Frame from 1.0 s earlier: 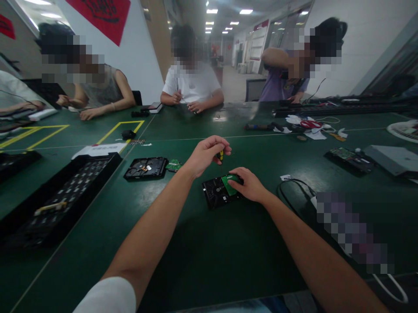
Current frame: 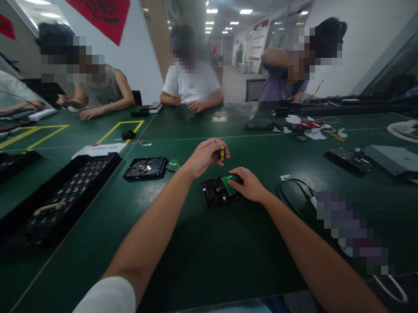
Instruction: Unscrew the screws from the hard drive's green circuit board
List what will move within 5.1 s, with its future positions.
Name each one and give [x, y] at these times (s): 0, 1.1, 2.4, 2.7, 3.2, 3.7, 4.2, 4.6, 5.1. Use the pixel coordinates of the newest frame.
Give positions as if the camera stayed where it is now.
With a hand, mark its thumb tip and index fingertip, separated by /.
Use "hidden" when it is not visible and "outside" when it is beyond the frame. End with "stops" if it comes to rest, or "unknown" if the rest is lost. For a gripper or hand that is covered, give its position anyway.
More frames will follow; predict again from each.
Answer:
left hand: [224, 144]/[226, 147] [231, 147]/[228, 149] [228, 146]/[231, 148] [232, 149]/[230, 153] [226, 143]/[230, 151] [228, 146]/[230, 153] [228, 145]/[229, 149] [231, 148]/[229, 153] [233, 149]/[228, 153]
right hand: [230, 181]/[228, 173] [230, 181]/[228, 173] [230, 181]/[228, 174] [230, 181]/[228, 174] [230, 181]/[228, 172] [230, 182]/[230, 173] [229, 182]/[230, 172] [235, 172]/[236, 167] [241, 201]/[235, 177]

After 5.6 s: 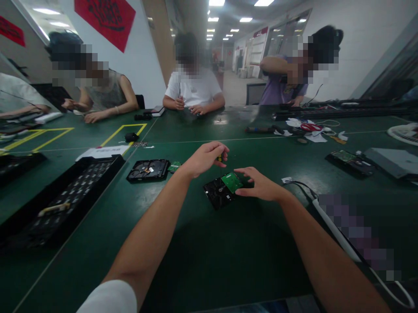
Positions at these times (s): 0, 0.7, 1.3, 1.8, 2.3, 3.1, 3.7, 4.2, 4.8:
left hand: [225, 146]/[228, 152] [232, 153]/[222, 154] [232, 151]/[228, 160] [233, 149]/[228, 163] [226, 148]/[230, 160] [228, 153]/[230, 150] [231, 151]/[233, 151] [232, 152]/[231, 155] [233, 155]/[229, 157]
right hand: [238, 191]/[234, 170] [214, 203]/[221, 181] [210, 207]/[222, 181] [222, 215]/[223, 182] [232, 187]/[228, 182] stops

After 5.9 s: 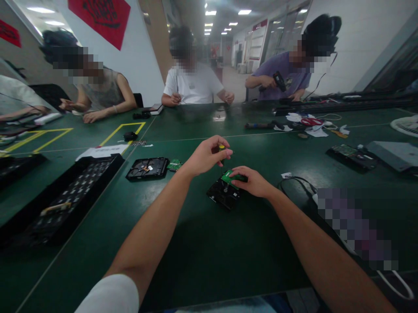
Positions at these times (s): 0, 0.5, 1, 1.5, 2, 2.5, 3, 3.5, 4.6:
left hand: [233, 152]/[228, 148] [231, 152]/[230, 149] [233, 154]/[231, 150] [233, 155]/[229, 155] [230, 149]/[234, 148] [233, 157]/[230, 156] [229, 147]/[231, 152] stops

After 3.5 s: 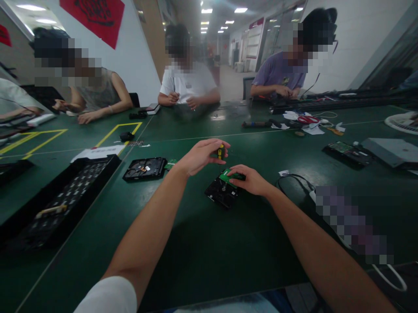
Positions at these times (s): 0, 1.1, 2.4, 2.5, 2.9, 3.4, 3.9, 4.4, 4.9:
left hand: [225, 143]/[228, 148] [226, 145]/[223, 148] [222, 143]/[226, 146] [220, 142]/[226, 145] [227, 146]/[223, 149] [223, 140]/[226, 145] [228, 147]/[227, 150] [225, 144]/[231, 144] [230, 153]/[223, 148]

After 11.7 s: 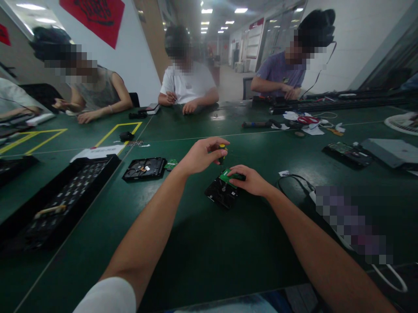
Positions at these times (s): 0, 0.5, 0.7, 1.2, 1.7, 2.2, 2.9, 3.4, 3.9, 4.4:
left hand: [228, 152]/[230, 145] [231, 154]/[233, 151] [229, 151]/[231, 149] [230, 147]/[228, 151] [228, 147]/[231, 148] [231, 153]/[222, 150] [230, 149]/[222, 151] [225, 146]/[229, 149] [224, 145]/[229, 149] [225, 146]/[231, 144]

